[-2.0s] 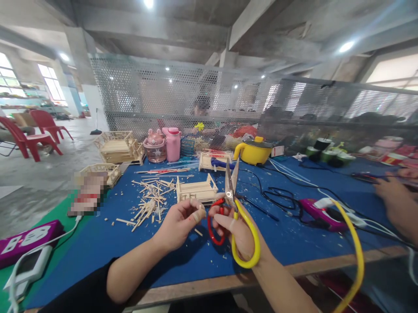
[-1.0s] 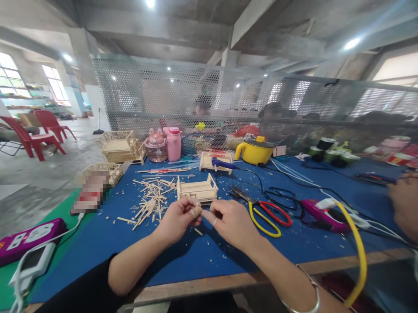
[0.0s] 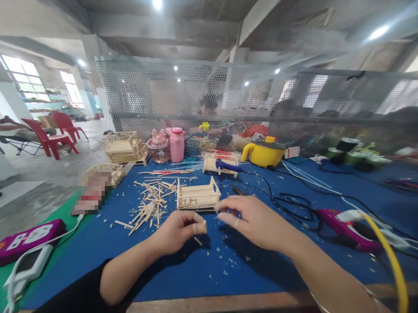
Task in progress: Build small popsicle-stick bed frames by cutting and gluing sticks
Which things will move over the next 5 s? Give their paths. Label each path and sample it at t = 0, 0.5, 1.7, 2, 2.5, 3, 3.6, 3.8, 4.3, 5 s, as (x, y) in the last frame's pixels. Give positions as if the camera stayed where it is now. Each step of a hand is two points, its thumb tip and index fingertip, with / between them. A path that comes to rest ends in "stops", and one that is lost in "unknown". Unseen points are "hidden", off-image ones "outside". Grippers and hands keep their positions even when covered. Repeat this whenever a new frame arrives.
left hand: (209, 227)/(204, 233) (197, 208)/(191, 227) (186, 208)/(186, 178) (183, 209)/(185, 179) (182, 211)/(183, 194) (185, 214)/(185, 197) (192, 182)/(196, 170) (196, 192)/(206, 176) (200, 199)/(207, 177) (200, 199)/(206, 179)
right hand: (225, 215)/(220, 214) (204, 207)/(202, 208) (204, 220)/(190, 213) (211, 220)/(196, 214) (206, 220)/(206, 220) (200, 202)/(199, 201) (201, 201)/(199, 202) (200, 201)/(199, 202) (202, 200)/(200, 202) (209, 204)/(205, 200)

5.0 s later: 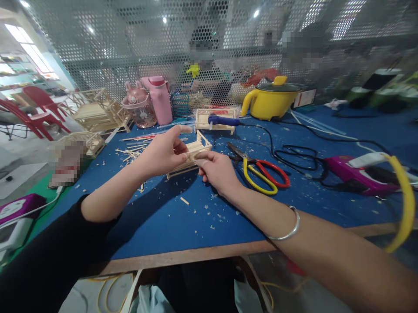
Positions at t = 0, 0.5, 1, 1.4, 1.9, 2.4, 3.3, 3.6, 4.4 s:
small popsicle-stick bed frame: (189, 156) (189, 156) (187, 157) (184, 156) (185, 155) (185, 155) (187, 155) (185, 152) (178, 152)
left hand: (186, 156)/(192, 133) (186, 157)/(193, 133) (170, 150)/(178, 128) (164, 163)/(169, 149) (162, 166)/(173, 157) (162, 168)/(173, 157) (163, 167)/(175, 159) (163, 162)/(174, 153) (187, 172)/(192, 176)
right hand: (198, 162)/(193, 159) (191, 160)/(189, 160) (188, 160)/(188, 161) (189, 160)/(189, 160) (188, 160)/(189, 161) (186, 160)/(188, 161) (187, 159)/(190, 161) (187, 160)/(189, 162) (192, 182)/(203, 191)

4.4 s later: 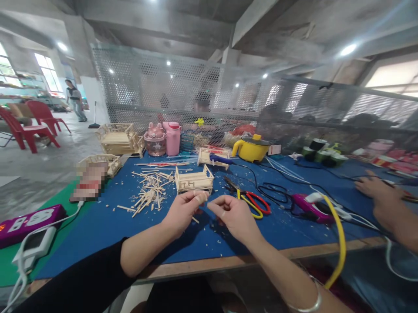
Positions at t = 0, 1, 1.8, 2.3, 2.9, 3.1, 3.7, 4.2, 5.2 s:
scissors with red and yellow handles: (246, 197) (256, 192) (223, 188) (220, 184) (224, 210) (223, 209) (224, 212) stops
left hand: (210, 194)/(208, 198) (215, 199)/(209, 199) (210, 204)/(211, 212) (205, 198)/(204, 211) (205, 197)/(211, 203) (206, 200)/(213, 205) (204, 203)/(207, 214) (208, 202)/(212, 211) (213, 209)/(211, 223)
right hand: (209, 202)/(214, 210) (250, 193)/(253, 184) (207, 195)/(211, 185) (207, 189)/(210, 183) (211, 226)/(209, 196) (211, 227)/(210, 196) (213, 223)/(213, 206) (214, 230)/(211, 204) (224, 247)/(212, 200)

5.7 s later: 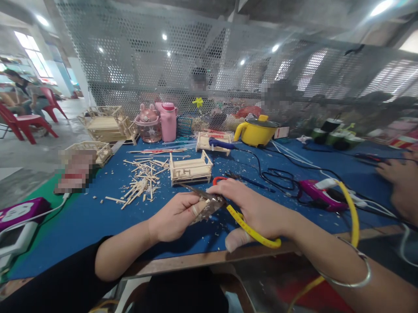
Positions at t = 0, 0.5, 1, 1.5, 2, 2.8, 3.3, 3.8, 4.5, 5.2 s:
scissors with red and yellow handles: (227, 206) (229, 208) (234, 194) (221, 176) (222, 179) (217, 195) (217, 197) (217, 199) (229, 205) (230, 199)
left hand: (213, 204)/(206, 221) (214, 207)/(205, 223) (207, 194)/(206, 207) (209, 200)/(208, 200) (203, 192)/(203, 203) (196, 192)/(201, 192) (194, 193)/(199, 193) (195, 196)/(201, 196) (202, 199)/(202, 205) (202, 195)/(202, 203)
right hand: (224, 252)/(207, 195) (224, 244)/(214, 205) (219, 210)/(218, 196) (206, 188)/(205, 176) (203, 194)/(206, 177) (202, 229)/(209, 190) (203, 231)/(207, 192) (202, 235)/(208, 194) (215, 214)/(222, 203) (211, 213)/(217, 195)

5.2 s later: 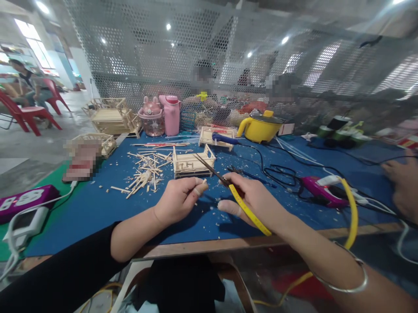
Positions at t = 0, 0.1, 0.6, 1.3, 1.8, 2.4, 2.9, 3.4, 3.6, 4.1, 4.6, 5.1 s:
scissors with red and yellow handles: (232, 190) (230, 190) (250, 177) (253, 178) stops
short wooden stick piece: hidden hidden (208, 189) (202, 169) hidden hidden hidden hidden hidden hidden hidden hidden
left hand: (205, 186)/(205, 194) (206, 186)/(204, 199) (207, 193)/(197, 206) (187, 159)/(186, 171) (199, 146)/(196, 153) (198, 153)/(201, 148) (197, 161)/(202, 148) (195, 161)/(201, 146) (195, 161)/(201, 147) (196, 153)/(201, 147) stops
right hand: (213, 203)/(219, 188) (213, 204)/(218, 187) (252, 177)/(252, 171) (202, 167)/(203, 169) (198, 168)/(199, 164) (198, 164)/(198, 165) (197, 165)/(196, 165) (203, 167)/(200, 165) (198, 166)/(195, 165) stops

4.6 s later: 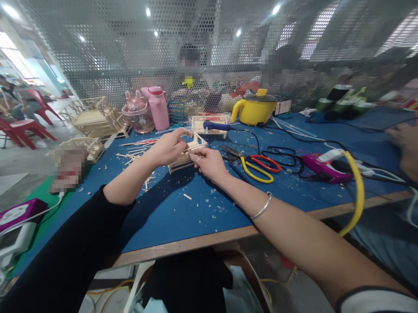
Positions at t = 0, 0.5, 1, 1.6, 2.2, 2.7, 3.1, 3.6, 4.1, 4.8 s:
small popsicle-stick bed frame: (188, 154) (188, 154) (189, 153) (189, 154) (191, 142) (187, 150) (188, 150) (180, 151) stops
short wooden stick piece: hidden hidden hidden hidden hidden hidden hidden (195, 148) (185, 163) (194, 147)
left hand: (184, 145)/(192, 136) (185, 145)/(192, 138) (187, 152)/(193, 139) (189, 150)/(194, 139) (183, 139)/(180, 129) (171, 148)/(161, 147) (178, 154)/(172, 149) (181, 165)/(182, 161) (181, 172)/(184, 164) (163, 140)/(157, 128)
right hand: (190, 156)/(187, 156) (190, 156)/(188, 156) (190, 156)/(188, 157) (192, 157)/(188, 156) (201, 141)/(198, 138) (190, 153)/(190, 149) (186, 155)/(184, 154) (200, 151)/(196, 148) (189, 163)/(183, 162) (198, 148)/(194, 147)

